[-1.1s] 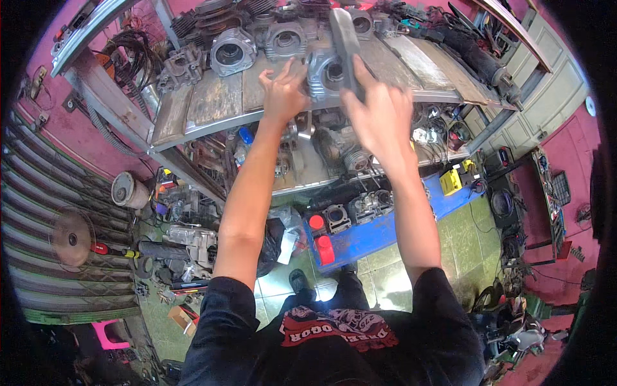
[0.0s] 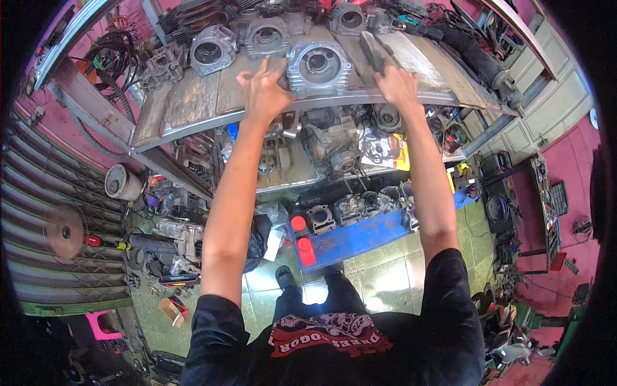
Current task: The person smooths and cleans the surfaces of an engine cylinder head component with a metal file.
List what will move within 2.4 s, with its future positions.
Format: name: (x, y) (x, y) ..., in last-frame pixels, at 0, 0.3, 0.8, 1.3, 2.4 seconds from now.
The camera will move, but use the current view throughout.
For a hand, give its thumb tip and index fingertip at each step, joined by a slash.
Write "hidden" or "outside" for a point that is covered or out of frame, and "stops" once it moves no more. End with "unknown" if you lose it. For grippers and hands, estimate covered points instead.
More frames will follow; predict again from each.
flat metal file: (372, 52) (386, 51) (395, 51) (417, 65) (417, 65)
silver finned cylinder head: (319, 67) (319, 67) (319, 67) (323, 64) (321, 47)
left hand: (290, 93)/(286, 59) (306, 85)/(301, 54) (318, 84)/(310, 51) (325, 93)/(309, 53) (315, 63)/(326, 28)
right hand: (376, 74)/(387, 64) (386, 72)/(395, 66) (386, 69)/(394, 53) (356, 92)/(362, 45) (354, 57)/(349, 30)

